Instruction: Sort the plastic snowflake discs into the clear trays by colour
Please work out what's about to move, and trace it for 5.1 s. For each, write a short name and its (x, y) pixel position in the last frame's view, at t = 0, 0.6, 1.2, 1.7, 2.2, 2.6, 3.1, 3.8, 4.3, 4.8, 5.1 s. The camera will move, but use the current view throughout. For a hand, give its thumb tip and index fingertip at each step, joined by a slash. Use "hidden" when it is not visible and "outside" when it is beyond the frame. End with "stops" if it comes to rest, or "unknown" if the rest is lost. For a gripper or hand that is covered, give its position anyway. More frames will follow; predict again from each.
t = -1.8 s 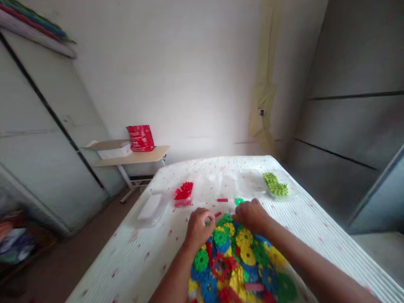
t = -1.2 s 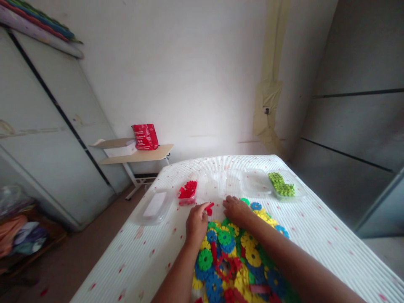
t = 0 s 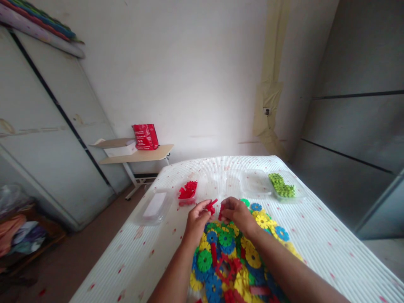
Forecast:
red notched plastic piece: (211, 207) (215, 210) (213, 208) (213, 213) (212, 216) (184, 194) hidden hidden hidden hidden hidden
red notched plastic piece: (220, 215) (221, 212) (219, 215) (220, 215) (216, 216) (186, 195) hidden hidden hidden hidden hidden
red open-frame plastic piece: (225, 269) (225, 269) (225, 269) (225, 269) (225, 269) (225, 269) (225, 269) (235, 246) (240, 233) (264, 226) (268, 230)
red plastic bar: (214, 252) (214, 252) (214, 252) (214, 252) (214, 252) (214, 252) (214, 252) (216, 261) (231, 242) stops
left hand: (211, 211)/(211, 201) (218, 217)/(218, 208) (218, 216)/(217, 206) (220, 217)/(220, 212) (221, 217)/(221, 215) (191, 192)/(190, 191) (181, 196)/(184, 189) (192, 226)/(198, 224) (198, 230)/(206, 229) (201, 231)/(209, 227) (226, 243)/(232, 237)
right hand: (223, 213)/(222, 207) (223, 213)/(224, 209) (219, 210)/(225, 209) (221, 211)/(225, 210) (222, 212)/(224, 214) (225, 206)/(228, 210) (227, 205)/(229, 209) (223, 267)/(217, 262) (239, 225)/(240, 230) (265, 220)/(267, 226) (267, 223)/(267, 227)

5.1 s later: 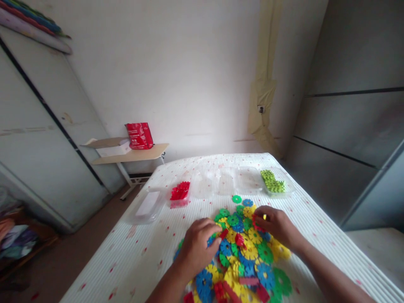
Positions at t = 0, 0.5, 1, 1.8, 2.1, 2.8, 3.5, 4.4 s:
red open-frame plastic piece: (258, 224) (252, 228) (251, 229) (244, 220) (238, 220) (187, 186) hidden hidden
small red plastic block: (239, 240) (227, 233) (211, 217) (221, 205) hidden hidden hidden hidden
left hand: (217, 239)/(223, 232) (228, 238)/(234, 230) (214, 222)/(214, 215) (222, 207)/(223, 200) (230, 213)/(233, 207) (188, 184)/(189, 183) (187, 239)/(189, 241) (210, 230)/(214, 216)
right hand: (257, 218)/(257, 222) (254, 221)/(253, 221) (257, 226)/(254, 227) (248, 216)/(249, 218) (244, 217)/(245, 219) (248, 217)/(245, 217) (244, 237)/(239, 238) (245, 232)/(243, 233)

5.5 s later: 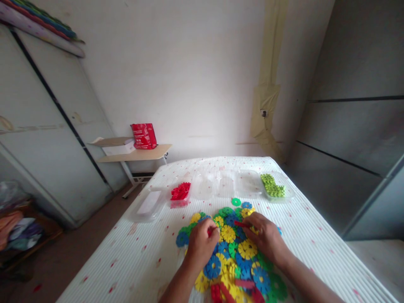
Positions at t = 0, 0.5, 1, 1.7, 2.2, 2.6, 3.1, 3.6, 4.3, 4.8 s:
red plastic bar: (242, 224) (237, 225) (228, 235) hidden hidden hidden hidden hidden hidden hidden
red plastic bar: hidden hidden hidden hidden hidden hidden (240, 230) (240, 230) (226, 232) (226, 230)
left hand: (216, 229)/(216, 234) (211, 220)/(212, 220) (227, 238)/(227, 235) (182, 180)/(181, 180) (209, 225)/(216, 222) (228, 252)/(233, 238) (217, 237)/(217, 239) (216, 233)/(217, 237) (220, 235)/(224, 232) (222, 235)/(225, 232)
right hand: (247, 227)/(244, 228) (242, 229)/(240, 229) (236, 237)/(234, 240) (241, 232)/(235, 232) (255, 227)/(245, 230) (242, 234)/(238, 239) (251, 227)/(250, 233) (243, 230)/(245, 234) (250, 219)/(245, 217) (250, 221)/(248, 217)

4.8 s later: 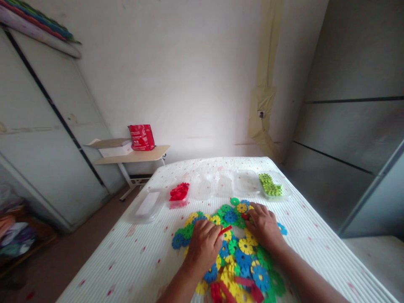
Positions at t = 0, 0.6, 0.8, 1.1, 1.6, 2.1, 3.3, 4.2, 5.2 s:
pile of coloured snowflake discs: (231, 252) (231, 252) (231, 252) (231, 252) (231, 252) (231, 252) (230, 244) stops
red plastic bar: (225, 230) (225, 232) (226, 233) (227, 234) (186, 194) hidden hidden hidden hidden
red notched plastic piece: (245, 216) (231, 228) (229, 230) (230, 233) (189, 196) hidden hidden hidden hidden
red window-shaped plastic piece: hidden hidden hidden hidden hidden hidden (244, 231) (232, 243) (227, 233)
red plastic bar: hidden hidden hidden hidden hidden hidden (211, 231) (204, 230) (208, 242)
left hand: (221, 234)/(224, 231) (222, 235)/(225, 231) (224, 237)/(226, 232) (223, 236)/(227, 228) (186, 198)/(187, 198) (189, 212)/(193, 209) (205, 235)/(210, 233) (200, 237)/(206, 223) (202, 240)/(211, 227)
right hand: (249, 220)/(247, 216) (235, 229)/(232, 228) (233, 233)/(231, 233) (232, 236)/(231, 237) (237, 230)/(233, 227) (244, 227)/(238, 225) (244, 229)/(239, 223) (238, 235)/(231, 232) (231, 233)/(231, 238)

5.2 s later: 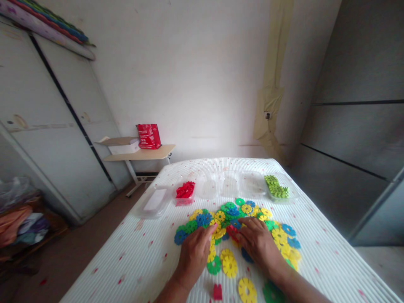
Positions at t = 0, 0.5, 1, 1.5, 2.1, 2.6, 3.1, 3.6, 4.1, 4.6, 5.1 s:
red window-shaped plastic piece: (232, 232) (231, 235) (227, 247) (193, 205) (189, 187) hidden hidden hidden hidden hidden hidden
red plastic bar: (215, 239) (217, 245) (217, 245) (217, 245) (217, 245) (215, 245) (206, 232) (216, 239) (222, 239) (223, 241) hidden
small red plastic block: hidden hidden hidden hidden (263, 277) (263, 277) (263, 277) (247, 252) (232, 247) (229, 250) (227, 252)
left hand: (208, 237)/(217, 225) (211, 239)/(217, 230) (217, 246)/(221, 246) (187, 211)/(188, 212) (187, 187)/(185, 192) (212, 251)/(212, 248) (204, 236)/(207, 232) (213, 243)/(216, 240) (217, 246)/(223, 243) (217, 248)/(222, 253) (222, 258)/(224, 250)
right hand: (237, 232)/(236, 237) (238, 234)/(236, 237) (232, 246)/(232, 249) (239, 242)/(232, 233) (241, 240)/(235, 235) (250, 228)/(245, 225) (258, 262)/(251, 258) (255, 261)/(245, 259) (236, 252)/(233, 250) (235, 254)/(237, 259) (234, 256)/(236, 262)

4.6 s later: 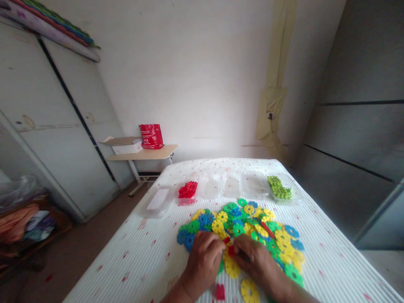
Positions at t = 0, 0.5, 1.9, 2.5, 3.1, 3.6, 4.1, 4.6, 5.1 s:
red notched plastic piece: (206, 252) (206, 252) (206, 252) (206, 256) (201, 247) (195, 242) (197, 245) (198, 247) (218, 231)
red plastic bar: (268, 230) (268, 230) (269, 227) (267, 227) (266, 223) (216, 281) (212, 294) (229, 258) (243, 229)
small red plastic block: (220, 292) (220, 292) (220, 292) (220, 292) (220, 292) (220, 292) (214, 298) (213, 299) (237, 231)
left hand: (219, 248)/(225, 253) (224, 258)/(227, 251) (194, 231)/(198, 231) (204, 261)/(209, 246) (200, 250)/(205, 239) (197, 244)/(199, 234) (199, 246)/(202, 237) (200, 248)/(203, 239) (216, 225)/(216, 222)
right hand: (238, 254)/(240, 260) (237, 257)/(239, 263) (261, 224)/(259, 229) (272, 231)/(269, 232) (272, 228)/(264, 223) (226, 290)/(220, 290) outside/(216, 294) (216, 299)/(219, 302) (241, 234)/(240, 236)

